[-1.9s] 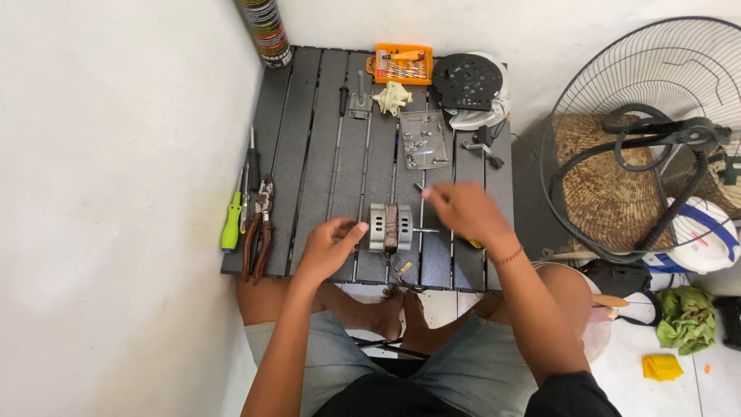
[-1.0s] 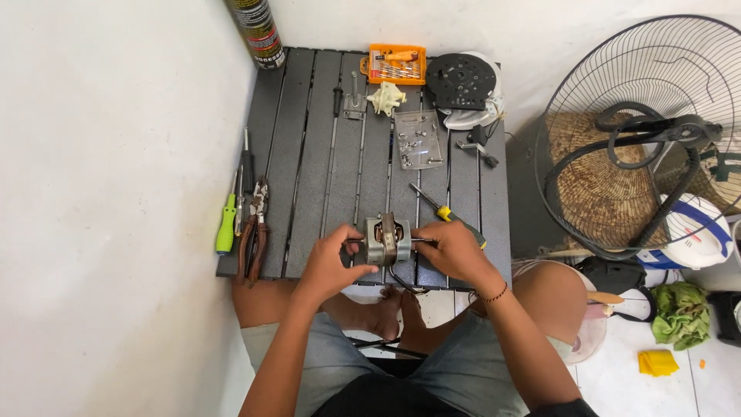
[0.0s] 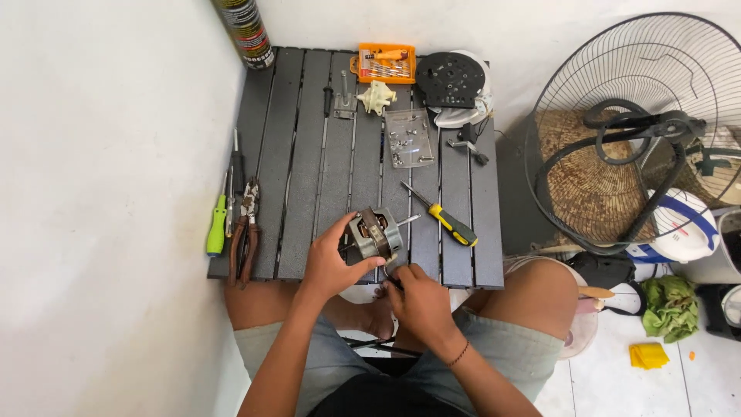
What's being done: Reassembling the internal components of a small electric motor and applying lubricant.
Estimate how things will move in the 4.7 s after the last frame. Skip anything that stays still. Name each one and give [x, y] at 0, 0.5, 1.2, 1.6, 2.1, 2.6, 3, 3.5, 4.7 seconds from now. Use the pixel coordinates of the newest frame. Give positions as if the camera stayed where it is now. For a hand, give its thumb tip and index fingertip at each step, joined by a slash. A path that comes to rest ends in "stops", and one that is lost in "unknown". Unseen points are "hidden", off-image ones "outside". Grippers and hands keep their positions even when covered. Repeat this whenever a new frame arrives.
yellow and black screwdriver: [440, 215] [440, 215] [449, 224] [448, 228] [448, 226] [447, 223] [447, 224] [447, 227] [447, 218]
left hand: [382, 260]/[355, 212] [376, 275]/[367, 218] [363, 218]/[368, 207] [372, 225]/[376, 220] [371, 225]/[375, 218] [369, 225]/[373, 218] [370, 223]/[374, 219] [370, 222]/[374, 218] [371, 217]/[377, 219]
right hand: [387, 288]/[396, 280] [411, 259]/[418, 269] [451, 230]/[448, 226] [452, 233]/[458, 244] [454, 230]/[443, 225] [453, 227]/[441, 221] [454, 228]/[442, 220] [454, 232]/[442, 223] [443, 230]/[446, 220]

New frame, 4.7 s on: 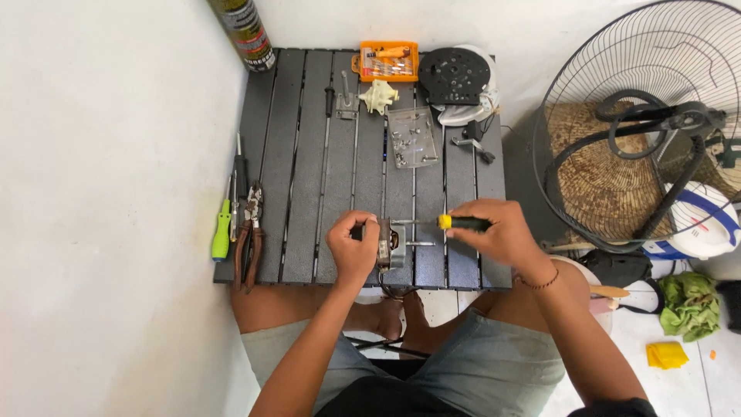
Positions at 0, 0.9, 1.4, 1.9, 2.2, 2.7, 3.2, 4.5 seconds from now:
right hand: [445, 233]/[447, 223] [459, 238]/[458, 227] [459, 218]/[466, 236] [458, 207]/[466, 240] [454, 208]/[463, 244] [461, 221]/[465, 209] [458, 228]/[461, 219] [462, 226]/[453, 220]

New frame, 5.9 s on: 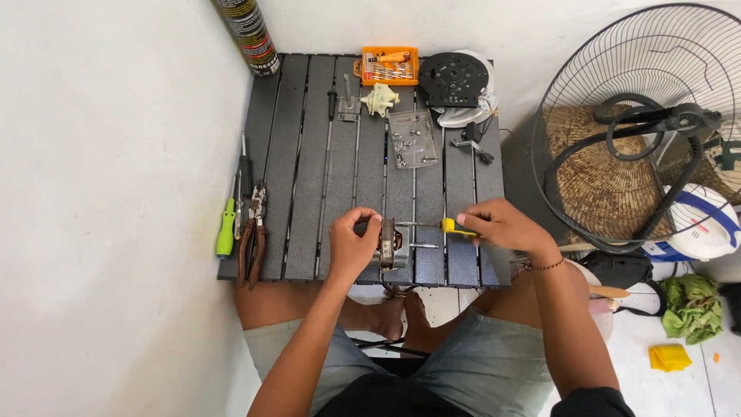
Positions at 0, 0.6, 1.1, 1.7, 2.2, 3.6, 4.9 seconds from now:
yellow and black screwdriver: [450, 226] [449, 229] [446, 228] [449, 235] [446, 234] [423, 216] [423, 216]
left hand: [375, 219]/[382, 221] [377, 219]/[383, 221] [378, 219]/[384, 222] [378, 221]/[382, 225] [379, 220]/[379, 224] [385, 225]/[382, 227] [391, 224]/[387, 217]
right hand: [460, 219]/[471, 237] [453, 231]/[458, 217] [448, 237]/[440, 225] [448, 228]/[454, 240] [441, 237]/[441, 235] [423, 219]/[419, 225] [399, 222]/[397, 218]

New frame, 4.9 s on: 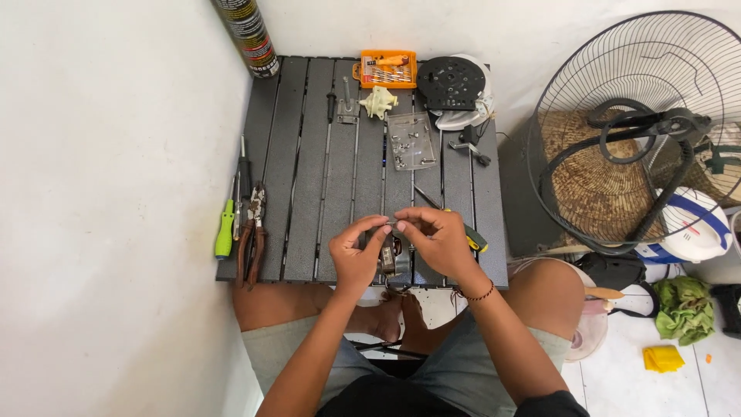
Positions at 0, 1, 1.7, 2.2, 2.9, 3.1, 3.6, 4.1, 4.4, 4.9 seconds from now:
small metal electric motor: [390, 255] [390, 255] [390, 255] [390, 255] [387, 248] [388, 250] [380, 214] [379, 223] [379, 240] [384, 251]
long thin metal bolt: [391, 224] [393, 224] [397, 222] [400, 211] hidden hidden hidden hidden hidden hidden
left hand: [390, 224]/[386, 217] [392, 228]/[387, 223] [393, 225]/[389, 223] [402, 230]/[388, 209] [394, 286]/[369, 221] [386, 281]/[371, 223] [382, 243]/[369, 191] [375, 245]/[360, 197] [376, 264]/[365, 227] [385, 285]/[371, 231]
right hand: [398, 222]/[396, 217] [397, 222]/[400, 226] [403, 212]/[411, 229] [411, 212]/[404, 213] [429, 175]/[430, 173] [416, 250]/[423, 266] [410, 212]/[404, 219] [407, 221]/[399, 221] [411, 241]/[404, 242] [450, 226]/[454, 214]

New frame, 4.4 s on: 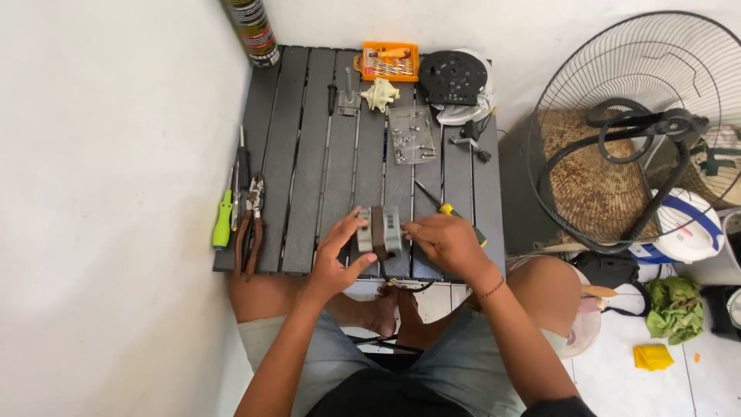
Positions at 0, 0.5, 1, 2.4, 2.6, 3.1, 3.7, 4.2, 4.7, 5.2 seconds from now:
left hand: [375, 255]/[365, 218] [384, 276]/[371, 222] [373, 224]/[375, 217] [410, 261]/[375, 221] [409, 262]/[375, 219] stops
right hand: [411, 233]/[404, 233] [450, 219]/[454, 207] [458, 230]/[450, 220] [448, 216]/[450, 225] [446, 229]/[445, 213] [454, 215]/[451, 213] [458, 206]/[459, 224] [455, 212]/[458, 200] [459, 207]/[457, 216] [460, 183]/[464, 222]

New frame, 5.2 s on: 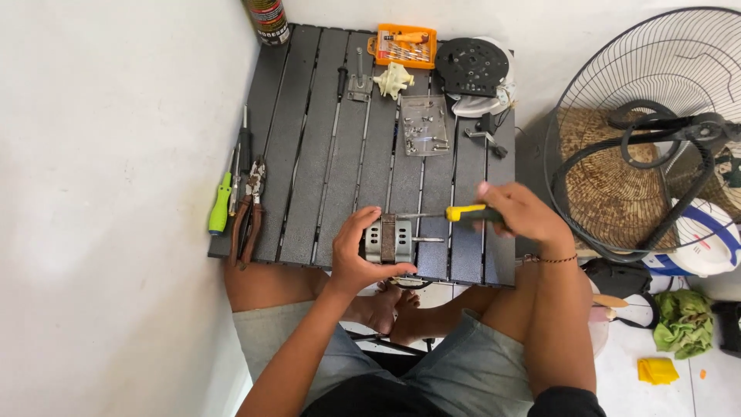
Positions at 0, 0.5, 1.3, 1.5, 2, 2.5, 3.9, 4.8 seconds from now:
yellow and black screwdriver: [456, 213] [458, 214] [457, 218] [457, 216] [467, 198] [423, 191] stops
left hand: [415, 267]/[380, 214] [415, 266]/[382, 215] [415, 267]/[379, 213] [416, 269]/[381, 215] [416, 269]/[382, 213] [375, 217]/[384, 209] [380, 217]/[382, 212] [391, 222]/[389, 217]
right hand: [476, 181]/[477, 223] [476, 219]/[477, 208] [477, 204]/[478, 231] [467, 215]/[465, 203] [484, 194]/[482, 209] [416, 211]/[414, 207] [423, 216]/[420, 214] [406, 207]/[402, 214]

